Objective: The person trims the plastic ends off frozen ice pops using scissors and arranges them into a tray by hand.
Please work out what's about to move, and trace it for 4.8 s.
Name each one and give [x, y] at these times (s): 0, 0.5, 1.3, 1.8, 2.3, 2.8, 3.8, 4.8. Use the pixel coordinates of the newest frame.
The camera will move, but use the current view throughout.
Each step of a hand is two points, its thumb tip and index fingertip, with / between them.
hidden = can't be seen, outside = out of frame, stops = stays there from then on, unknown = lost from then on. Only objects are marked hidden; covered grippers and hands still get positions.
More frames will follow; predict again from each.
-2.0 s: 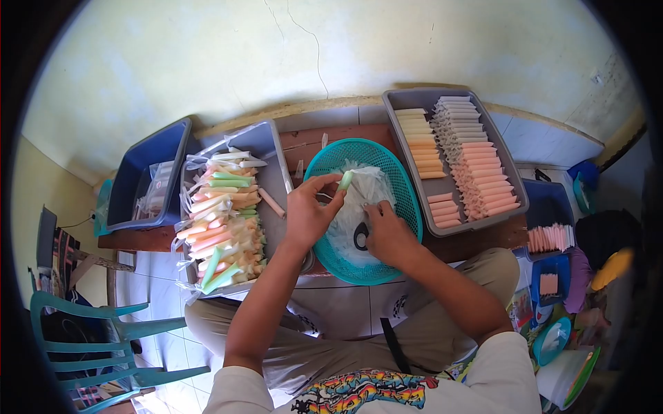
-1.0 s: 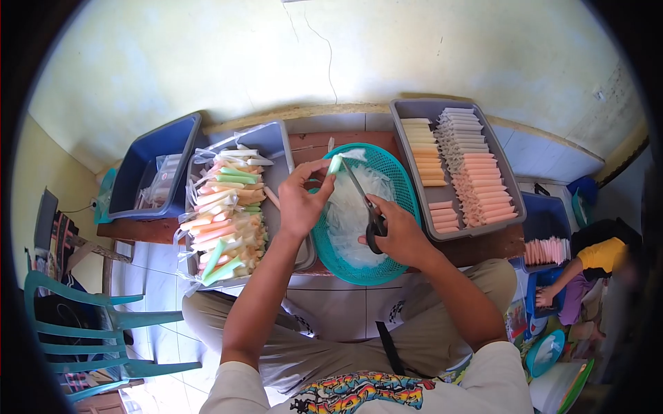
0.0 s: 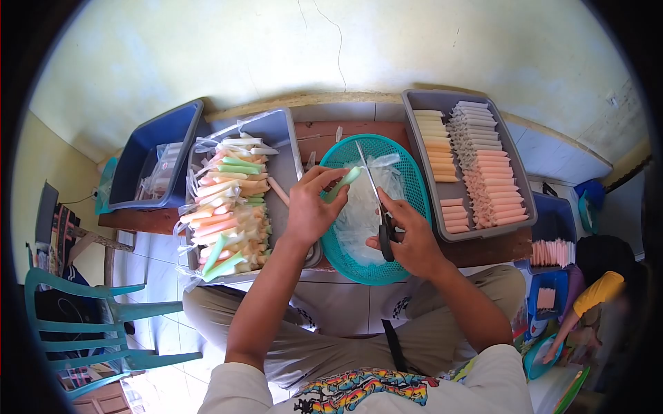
black-handled scissors: [380, 210] [378, 211] [380, 210] [374, 209] [372, 208] [398, 239] stops
green ice pop: [346, 179] [343, 181] [340, 180] [343, 180] [346, 179] [361, 180] [462, 177] [450, 197]
left hand: [345, 189]/[346, 169] [343, 188]/[345, 171] [341, 188]/[342, 167] [341, 189]/[343, 168] [346, 188]/[345, 171] [359, 183]/[349, 166] [454, 168]/[457, 158] [435, 193]/[428, 194]
right hand: [364, 247]/[378, 189] [364, 249]/[377, 193] [366, 244]/[380, 196] [373, 234]/[376, 198] [381, 228]/[377, 199] [382, 227]/[385, 191] [469, 183]/[468, 178] [456, 194]/[452, 195]

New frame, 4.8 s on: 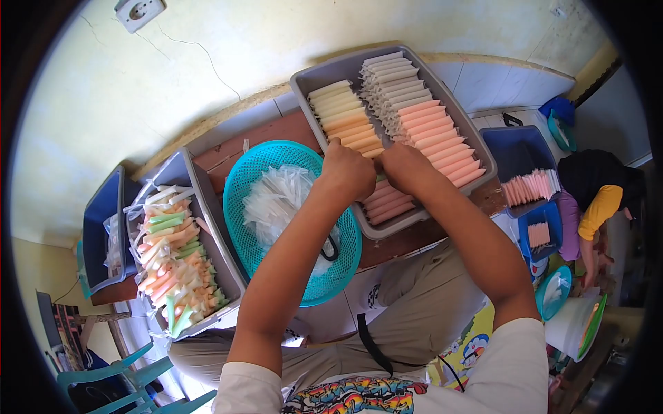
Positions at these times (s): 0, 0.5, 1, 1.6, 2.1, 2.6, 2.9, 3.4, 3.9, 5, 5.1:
left hand: [357, 180]/[352, 182] [358, 180]/[352, 183] [358, 181]/[351, 183] [359, 179]/[352, 182] [359, 179]/[356, 180] [342, 161]/[347, 146] [312, 187]/[309, 169] [245, 241]/[235, 228] [169, 267]/[159, 258] [153, 235]/[151, 231] [151, 234]/[149, 230]
right hand: [388, 168]/[384, 171] [389, 171]/[385, 173] [394, 173]/[381, 173] [395, 172]/[382, 170] [397, 168]/[379, 163] [395, 160]/[385, 141] [353, 185]/[342, 160] [279, 245]/[263, 221] [184, 271]/[169, 253] [176, 223]/[170, 216] [176, 223]/[169, 215]

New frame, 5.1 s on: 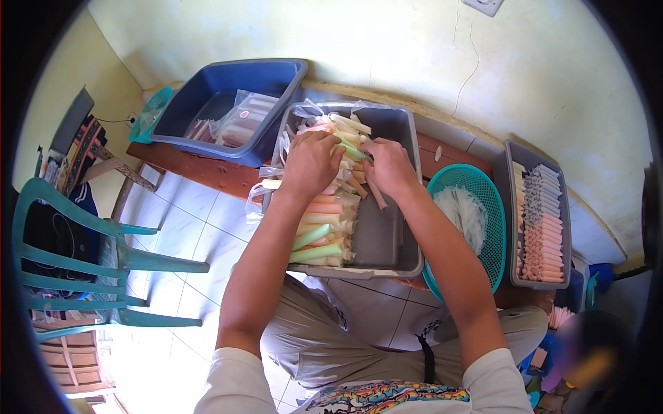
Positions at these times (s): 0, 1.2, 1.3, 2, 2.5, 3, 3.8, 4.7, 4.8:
black-handled scissors: [474, 270] [474, 270] [474, 270] [474, 270] [456, 243] [466, 237] [479, 239] [474, 242] [472, 243]
green ice pop: [352, 151] [433, 172] [450, 182] [466, 195] [461, 196] [457, 192] [449, 196] [452, 204] [451, 205]
left hand: [340, 148]/[337, 142] [433, 166]/[423, 138] [450, 179]/[441, 151] [467, 217]/[466, 201] [457, 211]/[462, 195] [452, 207]/[457, 189] [435, 203]/[451, 188] [439, 209]/[451, 199] [439, 210]/[450, 200]
right hand: [366, 161]/[362, 149] [442, 205]/[449, 172] [457, 212]/[468, 175] [476, 242]/[488, 210] [451, 264]/[467, 233] [460, 264]/[473, 230] [461, 271]/[480, 221] [458, 268]/[474, 224] [459, 268]/[471, 226]

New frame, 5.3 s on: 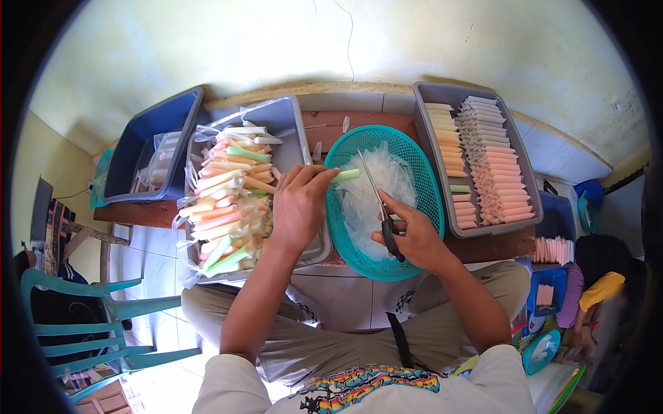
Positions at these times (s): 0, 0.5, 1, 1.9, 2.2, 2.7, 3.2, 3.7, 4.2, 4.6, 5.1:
black-handled scissors: [382, 209] [379, 204] [377, 206] [426, 230] stops
green ice pop: [344, 176] [345, 170] [354, 170] [477, 146] [479, 148] [462, 180] [457, 182] [458, 187] stops
left hand: [326, 186]/[335, 170] [331, 181]/[336, 163] [341, 184]/[343, 165] [476, 160]/[468, 147] [466, 151]/[458, 131] [454, 170]/[446, 171] [442, 176]/[438, 177] [443, 179]/[440, 179] [445, 179]/[440, 180] [449, 174]/[444, 176] [456, 162]/[468, 157]
right hand: [371, 238]/[381, 191] [376, 236]/[383, 193] [381, 240]/[380, 199] [474, 171]/[480, 148] [480, 162]/[480, 147] [469, 177]/[465, 174] [465, 179]/[454, 175] [464, 185]/[460, 183] [463, 187]/[458, 187] [464, 188]/[460, 187] [482, 173]/[476, 160]

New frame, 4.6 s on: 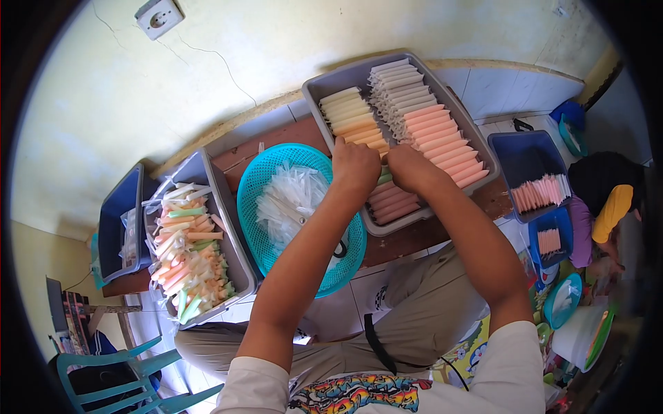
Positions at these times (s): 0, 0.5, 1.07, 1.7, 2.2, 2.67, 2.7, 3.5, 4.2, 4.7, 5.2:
green ice pop: [182, 302] [182, 302] [182, 302] [182, 302] [182, 302] [188, 295] [189, 295] [197, 273] [281, 207] [287, 206] [290, 212]
left hand: [366, 163]/[364, 166] [351, 154]/[364, 143] [272, 213]/[270, 202] [242, 234]/[237, 225] [178, 267]/[172, 260] [175, 306]/[170, 300] [176, 308]/[170, 301] [180, 295]/[169, 288] [266, 207]/[259, 194] [286, 215]/[281, 198] [288, 229]/[282, 207]
right hand: [395, 170]/[391, 169] [396, 150]/[384, 139] [316, 196]/[299, 169] [272, 228]/[251, 206] [203, 260]/[185, 244] [181, 298]/[169, 290] [181, 299]/[171, 290] [200, 275]/[189, 268] [285, 226]/[282, 212] [290, 206]/[289, 194] [288, 200]/[292, 200]

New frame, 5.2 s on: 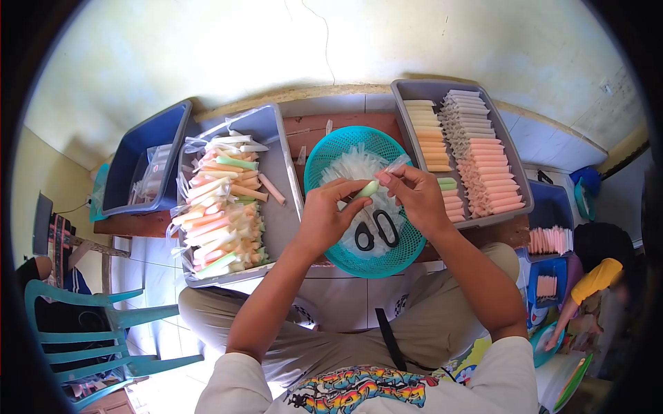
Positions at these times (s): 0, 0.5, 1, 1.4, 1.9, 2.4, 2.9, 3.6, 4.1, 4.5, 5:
green ice pop: [366, 190] [352, 186] [337, 178] [335, 178] [310, 169] [311, 172] [329, 178] stops
left hand: [370, 203]/[370, 181] [347, 197]/[348, 177] [333, 187]/[331, 169] [330, 188]/[327, 171] [308, 179]/[301, 158] [305, 182]/[304, 162] [314, 191]/[318, 171] [317, 194]/[321, 175] stops
right hand: [380, 177]/[377, 179] [378, 171]/[372, 167] [365, 239]/[373, 202] [369, 233]/[374, 196] [372, 247]/[372, 196] [361, 261]/[361, 196] [363, 252]/[359, 192] [355, 249]/[362, 192] [356, 249]/[361, 196] [356, 248]/[360, 199] [354, 238]/[362, 189]

